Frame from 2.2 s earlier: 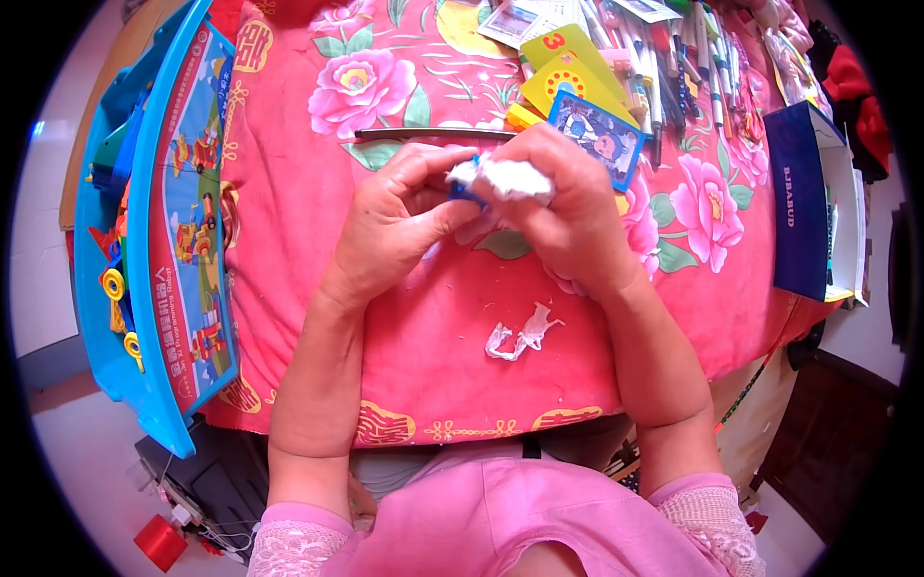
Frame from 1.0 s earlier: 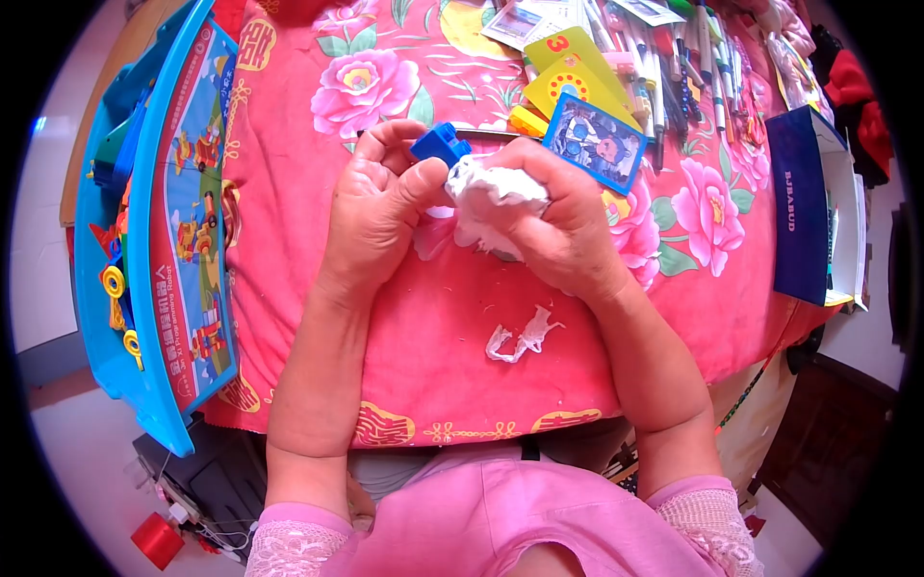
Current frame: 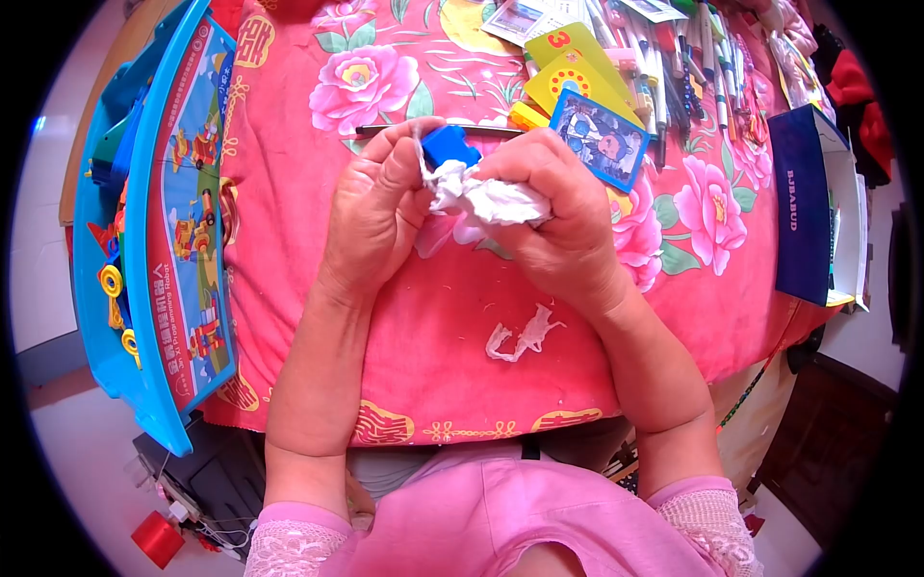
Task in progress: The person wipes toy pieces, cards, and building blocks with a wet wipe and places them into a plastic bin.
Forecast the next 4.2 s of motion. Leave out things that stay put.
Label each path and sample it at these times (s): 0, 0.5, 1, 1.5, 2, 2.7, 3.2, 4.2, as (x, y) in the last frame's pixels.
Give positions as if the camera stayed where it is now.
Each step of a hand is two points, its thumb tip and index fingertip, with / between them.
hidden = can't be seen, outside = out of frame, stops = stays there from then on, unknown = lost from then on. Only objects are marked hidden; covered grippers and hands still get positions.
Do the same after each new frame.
blue building block: (449, 149) (437, 143) (452, 157) (465, 165) (463, 165) (466, 183) (449, 168) (465, 178)
crumpled white wet wipe: (488, 196) (490, 194) (534, 150) (527, 151) (525, 153) (511, 169) stops
left hand: (412, 139)/(433, 120) (408, 145)/(426, 115) (426, 162)/(453, 120) (446, 175)/(458, 123) (453, 183)/(458, 126) (460, 188)/(463, 139) (448, 176)/(455, 128) (457, 195)/(462, 132)
right hand: (481, 210)/(483, 172) (484, 202)/(490, 164) (520, 144)/(527, 128) (505, 156)/(516, 136) (504, 157)/(511, 142) (500, 175)/(504, 147) (503, 175)/(508, 148) (499, 171)/(503, 156)

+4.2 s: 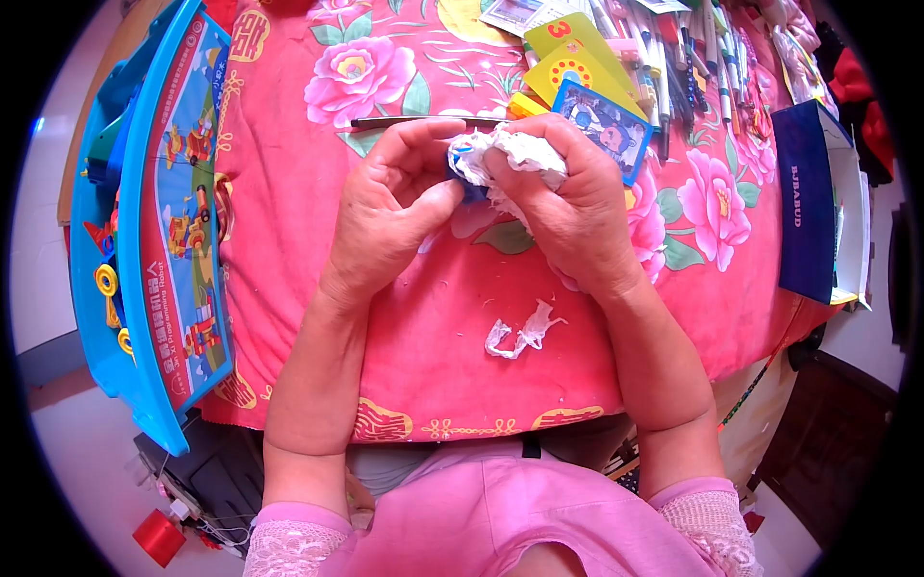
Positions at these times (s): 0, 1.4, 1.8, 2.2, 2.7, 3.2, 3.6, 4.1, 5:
blue building block: (462, 170) (471, 202) (477, 207) (467, 180) (471, 193) (464, 196) (461, 162) (456, 137) (446, 139)
crumpled white wet wipe: (510, 160) (519, 150) (525, 149) (525, 148) (513, 159) (502, 170) (532, 145) (492, 187) (506, 170)
left hand: (454, 188)/(459, 123) (446, 189)/(467, 126) (449, 189)/(469, 139) (445, 174)/(466, 136) (464, 195)/(467, 121) (472, 204)/(478, 131) (444, 167)/(453, 115) (427, 150)/(432, 116) (414, 156)/(430, 109)
right hand: (497, 163)/(502, 147) (506, 157)/(504, 143) (511, 147)/(511, 134) (500, 153)/(508, 139) (497, 162)/(509, 146) (489, 177)/(499, 152) (510, 150)/(526, 129) (486, 191)/(491, 157) (481, 175)/(499, 148)

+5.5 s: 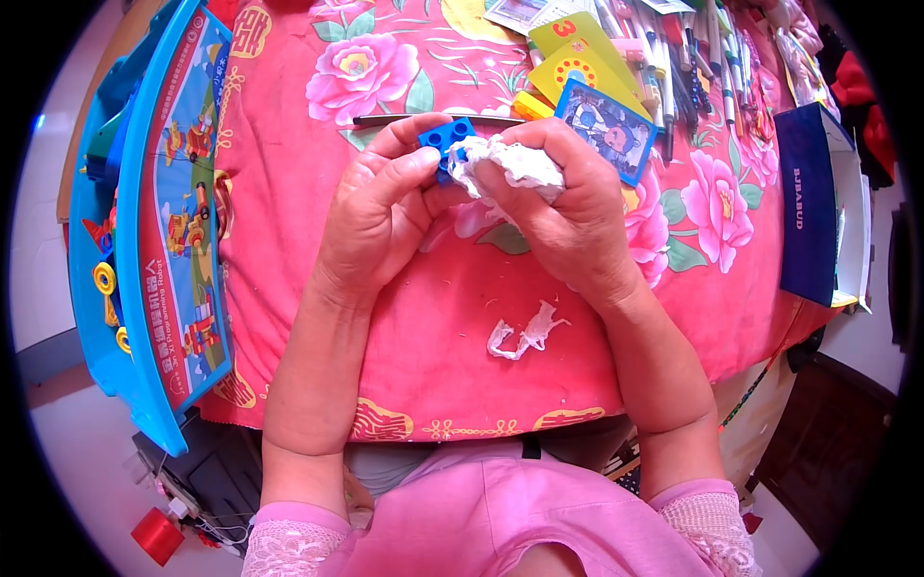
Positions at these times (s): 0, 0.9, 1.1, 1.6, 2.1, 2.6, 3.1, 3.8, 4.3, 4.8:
blue building block: (446, 144) (444, 145) (445, 144) (444, 144) (443, 143) (444, 144) (447, 144) (462, 161) (478, 186) (462, 162)
crumpled white wet wipe: (507, 167) (502, 170) (503, 169) (502, 171) (502, 173) (498, 176) (493, 183) (530, 152) (521, 152) (526, 167)
left hand: (423, 148)/(447, 113) (419, 143)/(444, 115) (415, 145)/(443, 116) (410, 148)/(442, 117) (408, 148)/(440, 117) (414, 144)/(440, 117) (416, 143)/(440, 119) (428, 152)/(450, 123) (456, 188)/(467, 138) (476, 182)/(452, 124)
right hand: (485, 177)/(499, 152) (481, 183)/(495, 154) (482, 185)/(497, 155) (482, 186)/(497, 156) (479, 180)/(497, 154) (481, 190)/(497, 161) (478, 197)/(493, 167) (506, 163)/(524, 135) (509, 161)/(520, 136) (518, 167)/(511, 133)

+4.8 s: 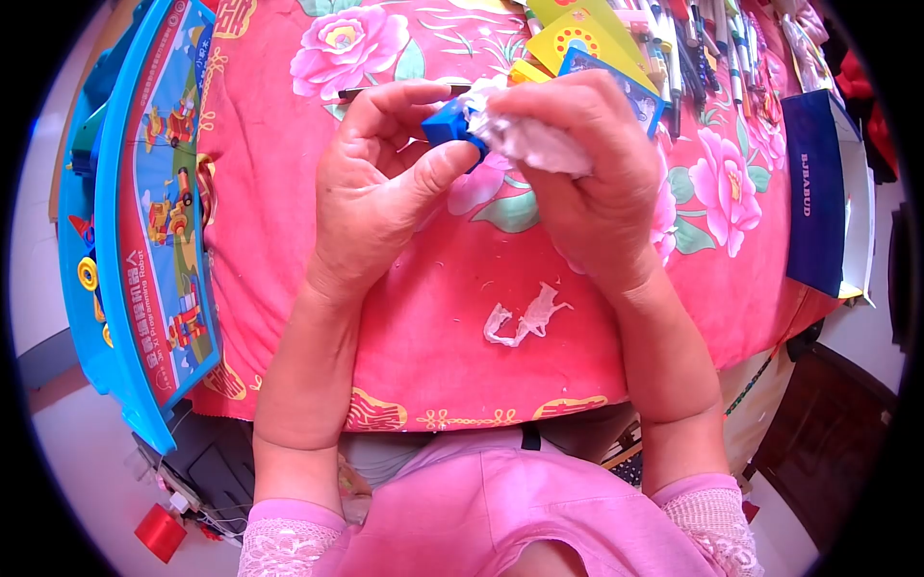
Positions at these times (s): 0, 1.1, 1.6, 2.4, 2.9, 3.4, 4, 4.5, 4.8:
blue building block: (453, 130) (472, 136) (445, 119) (416, 103) (459, 143) (466, 153) (446, 120) (480, 153) (450, 138)
crumpled white wet wipe: (525, 134) (543, 112) (530, 123) (533, 123) (532, 131) (531, 125) (522, 138) (549, 119) (520, 136)
left hand: (469, 151)/(442, 89) (475, 169)/(469, 101) (443, 143)/(421, 61) (413, 125)/(416, 66) (457, 161)/(447, 100) (450, 144)/(442, 108) (430, 127)/(441, 88) (458, 146)/(462, 109) (435, 134)/(448, 99)
right hand: (516, 136)/(508, 96) (523, 124)/(532, 94) (503, 128)/(519, 101) (502, 137)/(516, 104) (497, 136)/(514, 108) (495, 139)/(513, 109) (490, 146)/(506, 115) (514, 128)/(527, 98) (488, 142)/(506, 110)

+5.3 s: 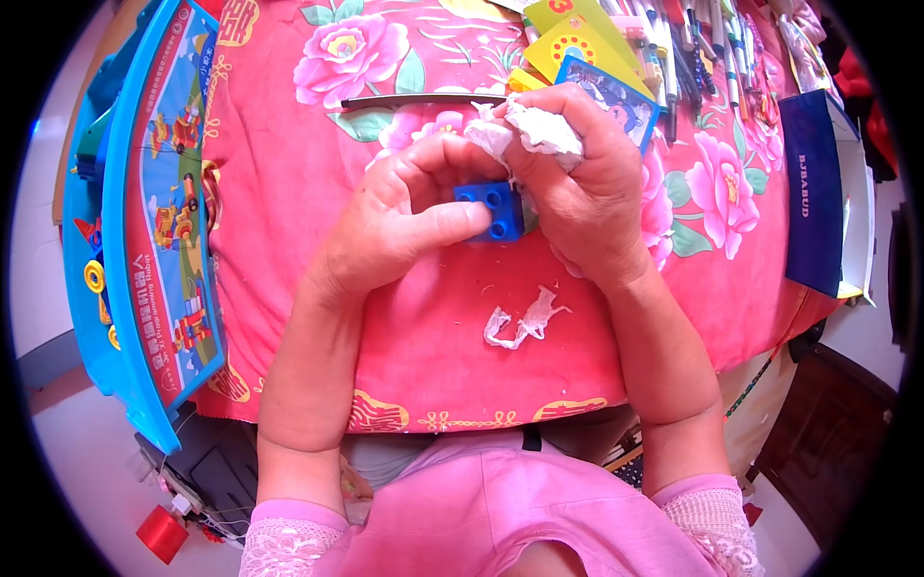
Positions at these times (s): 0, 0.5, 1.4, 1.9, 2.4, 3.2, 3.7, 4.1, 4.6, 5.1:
blue building block: (488, 212) (456, 197) (288, 113) (211, 112) (274, 139) hidden hidden hidden hidden hidden
crumpled white wet wipe: (528, 131) (515, 143) (491, 163) (486, 162) (497, 150) (612, 298) (614, 311) (613, 333) (610, 338) (609, 346)
left hand: (479, 213)/(495, 158) (437, 178)/(470, 158) (221, 129)/(285, 75) (180, 136)/(221, 89) (223, 152)/(238, 118) (51, 308)/(48, 285) outside unknown
right hand: (499, 140)/(513, 119) (493, 151)/(500, 131) (472, 174)/(479, 142) (470, 173)/(478, 147) (482, 159)/(498, 138) (602, 294)/(603, 279) (602, 312)/(609, 296) (612, 331)/(610, 320) (610, 333)/(611, 317) (604, 338)/(604, 329)

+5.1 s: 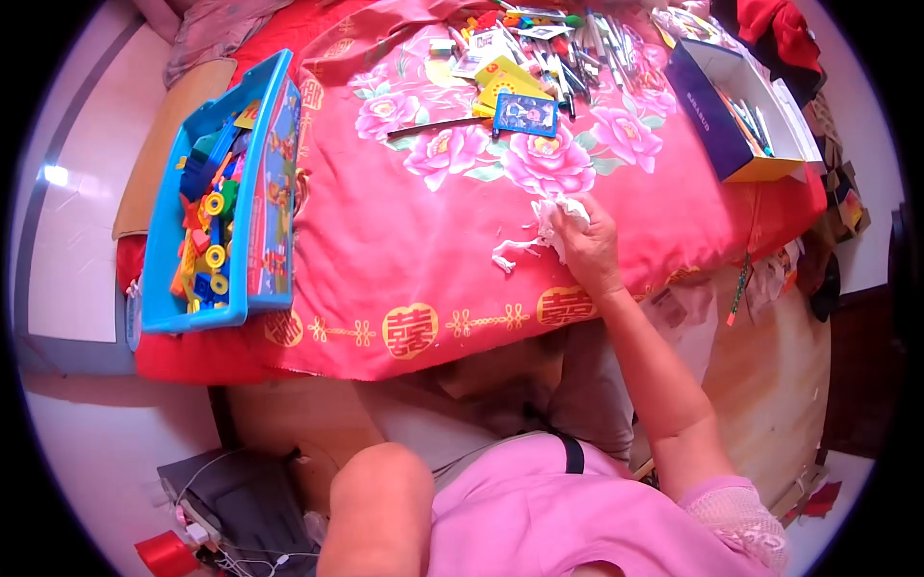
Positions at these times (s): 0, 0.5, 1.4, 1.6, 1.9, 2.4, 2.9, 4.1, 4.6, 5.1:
crumpled white wet wipe: (560, 218) (561, 218) (560, 218) (560, 221) (558, 221) (559, 223) (558, 218) (519, 99) (506, 105) (514, 105)
long dark pencil: (437, 124) (437, 124) (437, 124) (437, 124) (437, 124) (437, 124) (437, 124) (481, 98) (464, 98) (520, 85)
left hand: (666, 503)/(688, 484) (663, 451)/(688, 433) (674, 436)/(702, 414) (675, 455)/(704, 433) (675, 480)/(706, 458) (666, 487)/(704, 461) (582, 355)/(633, 311) (470, 114)/(482, 120) (458, 119)/(460, 119) (485, 122)/(495, 135)
right hand: (552, 210)/(553, 209) (555, 209)/(558, 208) (554, 212)/(556, 209) (555, 209)/(557, 208) (554, 207)/(554, 207) (552, 211)/(555, 212) (551, 213)/(555, 210) (522, 81)/(508, 91) (488, 108)/(489, 106) (506, 101)/(495, 101)

